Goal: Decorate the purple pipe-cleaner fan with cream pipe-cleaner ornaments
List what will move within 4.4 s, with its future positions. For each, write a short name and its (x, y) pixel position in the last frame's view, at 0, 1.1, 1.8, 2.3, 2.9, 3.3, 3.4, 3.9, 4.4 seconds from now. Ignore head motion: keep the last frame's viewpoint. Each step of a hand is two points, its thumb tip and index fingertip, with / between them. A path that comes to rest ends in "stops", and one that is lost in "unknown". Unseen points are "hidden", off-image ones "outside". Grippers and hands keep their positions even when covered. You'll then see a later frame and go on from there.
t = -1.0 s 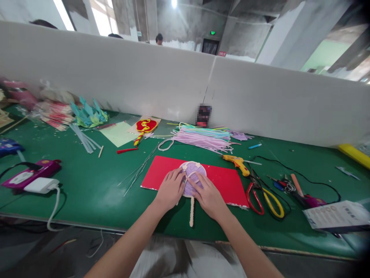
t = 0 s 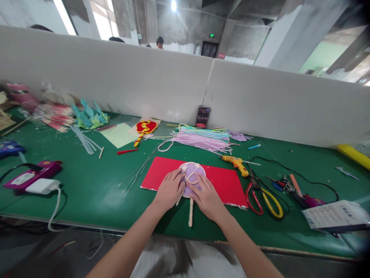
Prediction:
left hand: (183, 182)/(186, 175) (183, 182)/(188, 175) (178, 178)/(182, 170) (178, 179)/(184, 171) (181, 189)/(186, 187) (182, 192)/(186, 188) (181, 191)/(185, 188) (184, 193)/(189, 196) (185, 190)/(187, 194)

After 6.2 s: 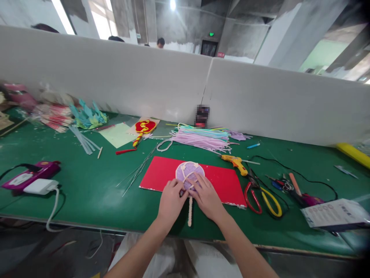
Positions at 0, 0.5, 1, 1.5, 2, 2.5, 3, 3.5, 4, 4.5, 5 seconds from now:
left hand: (186, 191)/(184, 193) (187, 190)/(186, 192) (185, 193)/(190, 189) (186, 189)/(190, 189) (186, 190)/(189, 192) (187, 185)/(192, 184) (183, 186)/(187, 184) stops

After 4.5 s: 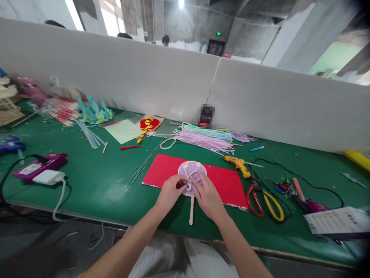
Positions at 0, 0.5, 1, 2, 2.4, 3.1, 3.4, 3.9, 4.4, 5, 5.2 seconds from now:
long cream pipe cleaner: (188, 178) (188, 177) (190, 177) (191, 172) (193, 173) (194, 174) (197, 177) (200, 181) stops
left hand: (186, 186)/(187, 182) (186, 184)/(189, 184) (187, 183)/(191, 184) (185, 175)/(189, 170) (187, 172)/(191, 168) (180, 168)/(183, 167) (180, 177)/(183, 174) (185, 177)/(186, 178) (185, 171)/(188, 172) (184, 170)/(186, 166) (183, 167)/(184, 167)
right hand: (196, 189)/(190, 177) (196, 189)/(191, 177) (196, 188)/(192, 178) (195, 190)/(191, 180) (195, 190)/(191, 180) (194, 190)/(190, 179) (195, 190)/(190, 178) (202, 185)/(198, 176) (207, 188)/(203, 187) (206, 186)/(204, 198) (203, 189)/(200, 200)

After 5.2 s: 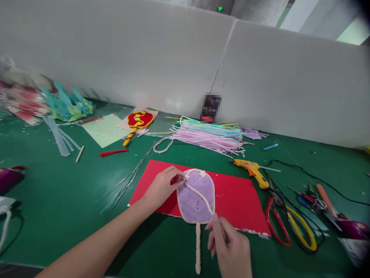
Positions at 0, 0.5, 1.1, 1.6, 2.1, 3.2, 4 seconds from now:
long cream pipe cleaner: (208, 205) (199, 211) (194, 211) (192, 212) (191, 212) (203, 216) (204, 216)
left hand: (184, 182)/(185, 180) (189, 189)/(195, 189) (183, 186)/(189, 180) (182, 185)/(187, 180) (185, 189)/(191, 190) (182, 183)/(187, 180) (182, 184)/(187, 182)
right hand: (214, 219)/(208, 233) (203, 228)/(194, 234) (195, 229)/(193, 243) (192, 231)/(192, 247) (192, 230)/(192, 249) (213, 224)/(207, 222) (214, 226)/(208, 217)

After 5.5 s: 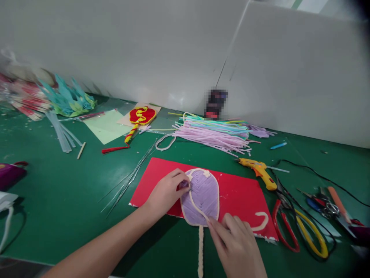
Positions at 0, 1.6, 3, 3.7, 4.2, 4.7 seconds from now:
long cream pipe cleaner: (206, 218) (215, 200) (201, 212) (221, 218) (227, 209) (217, 224)
left hand: (188, 188)/(191, 185) (202, 226)/(203, 197) (201, 224)/(204, 199) stops
right hand: (213, 228)/(209, 218) (215, 201)/(220, 211) (210, 219)/(204, 224) (231, 237)/(230, 238) (226, 224)/(224, 229) unknown

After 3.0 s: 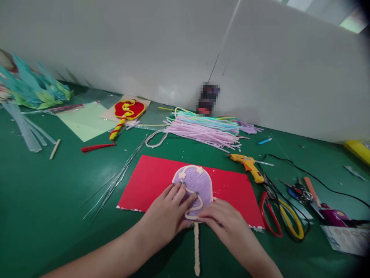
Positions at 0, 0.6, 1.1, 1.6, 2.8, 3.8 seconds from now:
long cream pipe cleaner: (194, 210) (214, 214) (220, 205) (211, 220) (187, 211) (182, 220)
right hand: (204, 217)/(198, 222) (224, 232)/(223, 233) (220, 220)/(217, 225) unknown

